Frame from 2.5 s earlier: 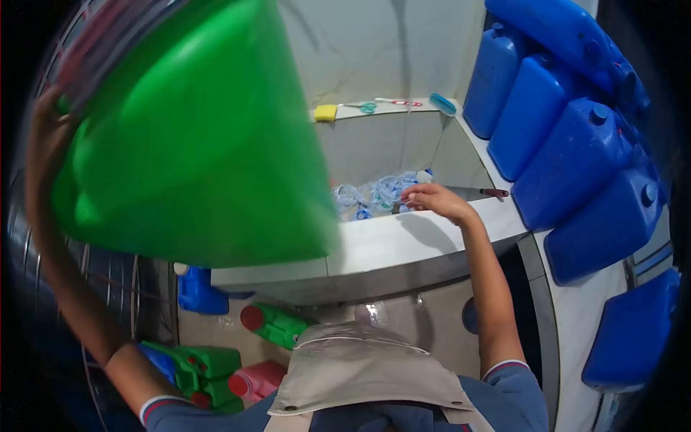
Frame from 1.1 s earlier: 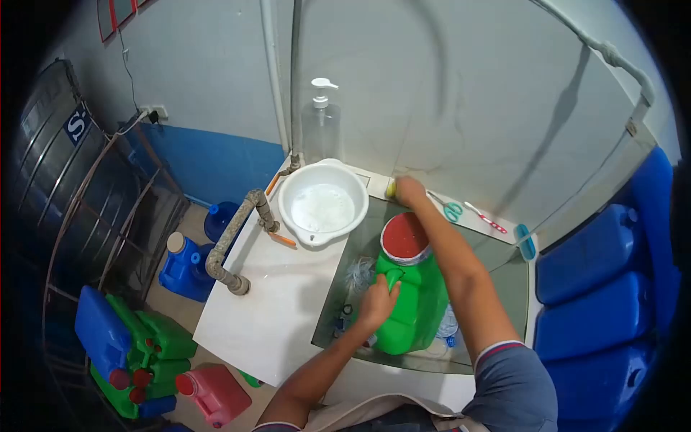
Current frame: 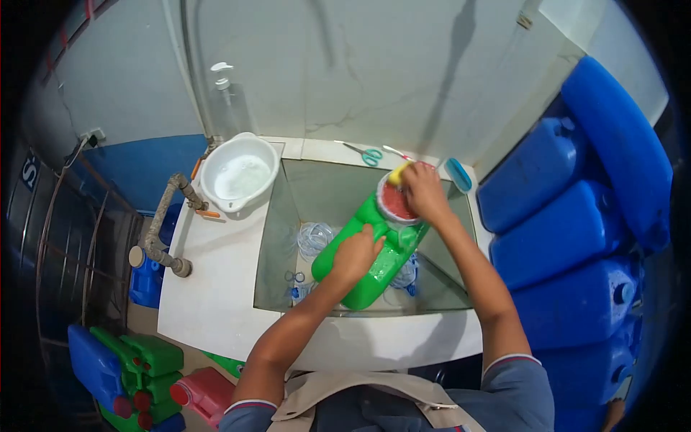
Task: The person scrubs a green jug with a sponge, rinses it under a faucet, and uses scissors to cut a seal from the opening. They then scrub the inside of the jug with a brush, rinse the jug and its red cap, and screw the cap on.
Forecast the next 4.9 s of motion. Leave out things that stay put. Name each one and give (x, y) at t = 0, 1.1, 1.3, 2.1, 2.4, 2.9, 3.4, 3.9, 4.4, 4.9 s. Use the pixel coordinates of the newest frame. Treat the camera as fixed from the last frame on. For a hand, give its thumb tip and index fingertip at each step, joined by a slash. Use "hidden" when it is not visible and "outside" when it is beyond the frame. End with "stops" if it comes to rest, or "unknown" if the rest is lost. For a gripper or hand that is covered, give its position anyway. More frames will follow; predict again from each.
green plastic jug: (369, 257) (374, 249) (372, 243) (350, 231) (342, 240) (347, 239) (347, 240) (347, 243) (344, 247) (369, 249)
yellow sponge: (398, 174) (414, 179) (405, 174) (355, 264) (370, 224) (394, 242) (391, 234) (395, 235) (394, 237) (419, 223)
large red cap: (397, 201) (369, 180) (357, 174) (304, 184) (295, 193) (293, 192) (294, 193) (291, 197) (287, 201) (327, 245)
large white printed cap seal: (395, 220) (367, 206) (359, 198) (318, 190) (307, 197) (304, 197) (304, 197) (302, 201) (297, 205) (348, 249)
small white cap seal: hidden hidden (334, 285) (301, 286) (299, 292) (297, 292) (297, 292) (295, 295) (286, 298) hidden
left hand: (384, 238)/(367, 236) (361, 225)/(345, 230) (356, 215)/(340, 224) (307, 218)/(299, 228) (302, 224)/(296, 236) (297, 224)/(292, 240) (297, 225)/(291, 241) (294, 228)/(287, 242) (287, 234)/(283, 248) (311, 252)/(300, 261)
right hand: (403, 192)/(398, 183) (394, 200)/(399, 189) (387, 197)/(388, 183) (353, 280)/(345, 267) (361, 233)/(363, 228) (382, 248)/(388, 245) (378, 237)/(386, 235) (383, 239)/(390, 240) (379, 243)/(386, 242) (407, 234)/(404, 227)

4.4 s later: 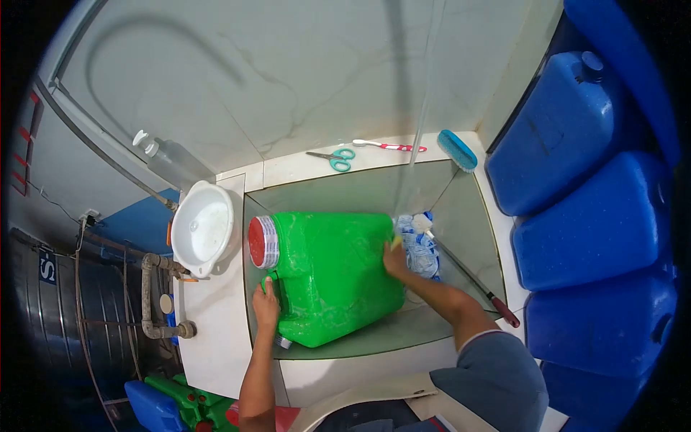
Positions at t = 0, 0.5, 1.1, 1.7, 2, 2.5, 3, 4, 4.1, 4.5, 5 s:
green plastic jug: (335, 274) (358, 277) (369, 283) (342, 273) (330, 276) (328, 276) (340, 279) (354, 288) (353, 289) (346, 271) (337, 276)
yellow sponge: (395, 242) (405, 237) (379, 234) (332, 262) (358, 271) (345, 280) (328, 250) (363, 232) (346, 240) (401, 253) (384, 246)
large red cap: (259, 242) (307, 286) (324, 300) (284, 330) (276, 330) (277, 332) (282, 332) (266, 312) (264, 310) (283, 322) (288, 327)
large white printed cap seal: (272, 243) (332, 283) (351, 295) (295, 328) (284, 329) (285, 331) (292, 329) (294, 332) (292, 331) (289, 321) (300, 324)
small white cap seal: (283, 342) hidden hidden (273, 219) (260, 231) (261, 231) (280, 218) (347, 237) (352, 255) (304, 213) (290, 211)
left hand: (268, 279)/(270, 291) (289, 301)/(284, 308) (294, 307)/(292, 313) (284, 276)/(277, 259) (273, 278)/(270, 270) (276, 280)/(272, 270) (285, 277)/(278, 261) (320, 286)/(309, 264) (323, 293)/(310, 270) (297, 259)/(291, 252) (291, 255)/(286, 254)
right hand: (383, 247)/(392, 242) (402, 245)/(399, 235) (390, 242)/(389, 234) (341, 275)/(348, 251) (349, 280)/(358, 264) (347, 292)/(349, 274) (324, 268)/(320, 246) (358, 211)/(340, 222) (337, 221)/(324, 241) (392, 252)/(403, 251) (378, 255)/(386, 244)

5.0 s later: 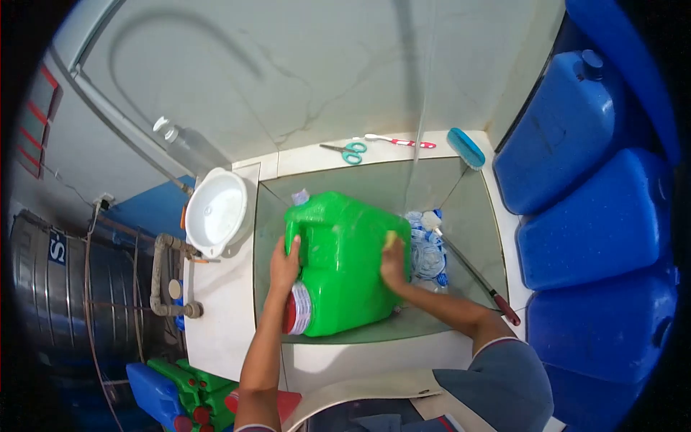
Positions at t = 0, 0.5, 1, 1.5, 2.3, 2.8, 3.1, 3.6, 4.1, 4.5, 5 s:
green plastic jug: (343, 262) (335, 289) (314, 300) (302, 289) (394, 308) (374, 317) (384, 338) (379, 348) (380, 363) (375, 331) (361, 333)
yellow sponge: (391, 239) (355, 257) (348, 203) (305, 155) stops
large red cap: (292, 310) (280, 302) (274, 310) (269, 304) (409, 258) (421, 208) (481, 243) (483, 281) (481, 267) (469, 260) (460, 258)
large white printed cap seal: (303, 308) (303, 306) (299, 317) (293, 312) (406, 293) (420, 229) (466, 219) (478, 254) (473, 240) (462, 231) (453, 228)
small white cap seal: (301, 198) (321, 192) (315, 204) (320, 205) (335, 178) (305, 268) (339, 263) (334, 251) (329, 241) (326, 235) hidden
left hand: (299, 239)/(295, 239) (312, 235)/(307, 228) (308, 250)/(300, 238) (303, 248)/(298, 237) (374, 206)/(366, 190) (373, 230)/(361, 226) (345, 263)/(343, 243) (349, 253)/(342, 258) (347, 264)/(341, 250) (315, 228)/(309, 226) (321, 234)/(314, 233)
right hand: (385, 247)/(393, 236) (362, 262)/(358, 254) (355, 210)/(347, 201) (344, 159)/(340, 164) (406, 156)/(402, 160) (388, 176)/(386, 183) (405, 272)/(409, 247) (410, 288)/(423, 270) (406, 279)/(419, 260) (389, 264)/(402, 250) (380, 269)/(393, 254)

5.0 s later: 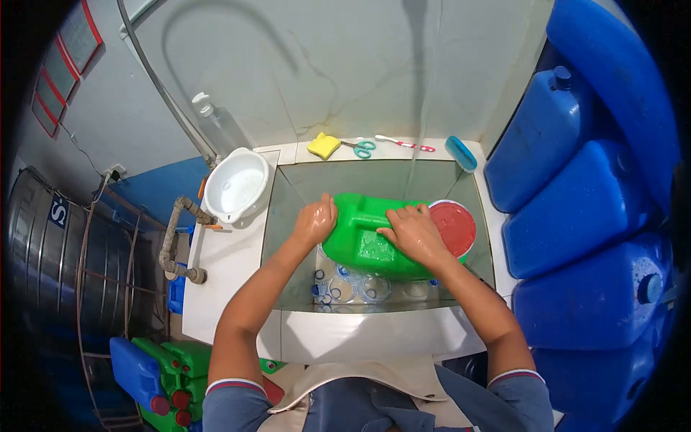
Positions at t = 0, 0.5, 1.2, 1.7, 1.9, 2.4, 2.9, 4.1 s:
green plastic jug: (378, 238) (377, 240) (324, 271) (321, 279) (325, 277) (341, 272) stops
large red cap: (451, 228) (449, 227) (346, 272) (349, 291) (355, 289) (343, 296) (324, 257) (336, 195)
large white printed cap seal: (446, 202) (441, 202) (351, 243) (379, 296) (380, 283) (340, 264) (308, 223) (336, 189)
left hand: (335, 205)/(328, 205) (298, 187)/(296, 200) (337, 249)/(342, 237) (350, 296)/(329, 270) (357, 282)/(338, 261) (345, 283)/(329, 272) (321, 225)/(314, 217) (333, 198)/(342, 192)
right hand: (384, 232)/(395, 222) (382, 229)/(394, 218) (353, 258)/(359, 235) (296, 247)/(297, 246) (360, 192)/(343, 194) (350, 277)/(351, 257) (344, 223)/(334, 208) (339, 188)/(344, 203)

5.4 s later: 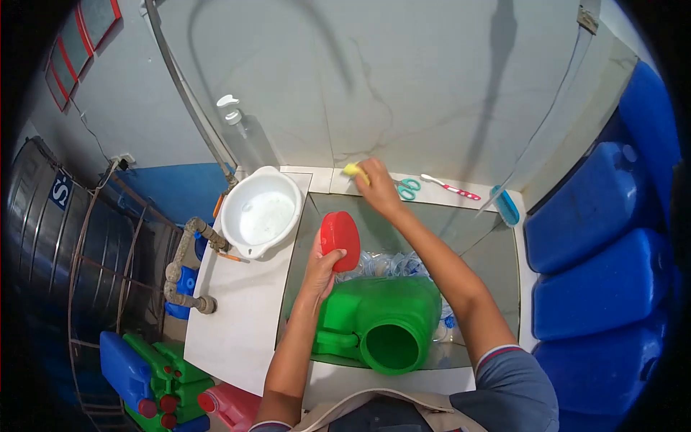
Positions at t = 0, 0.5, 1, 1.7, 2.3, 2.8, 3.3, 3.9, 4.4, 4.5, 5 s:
green plastic jug: (376, 321) (376, 321) (376, 321) (376, 321) (397, 308) (422, 285) (413, 328) (407, 345) (406, 338) (406, 335) (404, 327)
yellow sponge: (355, 173) (392, 206) (386, 247) (410, 257) (422, 258) (457, 222) hidden hidden hidden hidden (453, 357)
large red cap: (340, 241) (379, 250) (374, 241) (312, 277) (235, 295) stops
left hand: (345, 250)/(337, 223) (386, 271)/(378, 231) (348, 237)/(372, 219) (294, 281)/(299, 272) (380, 321)/(372, 293) (426, 270)/(415, 259) (415, 364)/(417, 355) (396, 427)/(395, 427) (409, 398)/(410, 397) (410, 393)/(412, 391) (407, 373)/(411, 368)
right hand: (359, 178)/(357, 167) (390, 220)/(392, 214) (386, 258)/(394, 240) (413, 258)/(409, 264) (427, 266)/(418, 257) (463, 228)/(462, 223) unknown

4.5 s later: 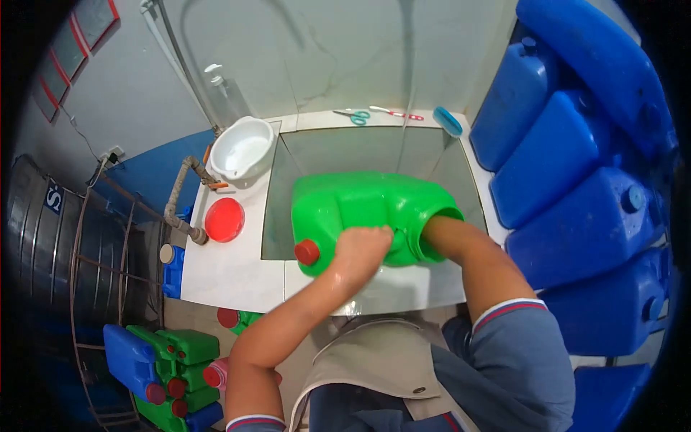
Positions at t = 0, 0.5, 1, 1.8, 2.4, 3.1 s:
green plastic jug: (370, 216) (371, 216) (375, 205) (378, 214) (348, 206) (346, 203)
yellow sponge: hidden (421, 240) (421, 240) (420, 238) (317, 107) (322, 115)
left hand: (376, 244)/(377, 243) (373, 236)/(376, 231) (377, 264)/(376, 266) (373, 239)/(372, 233) (333, 206)/(326, 201) (315, 201)/(307, 196)

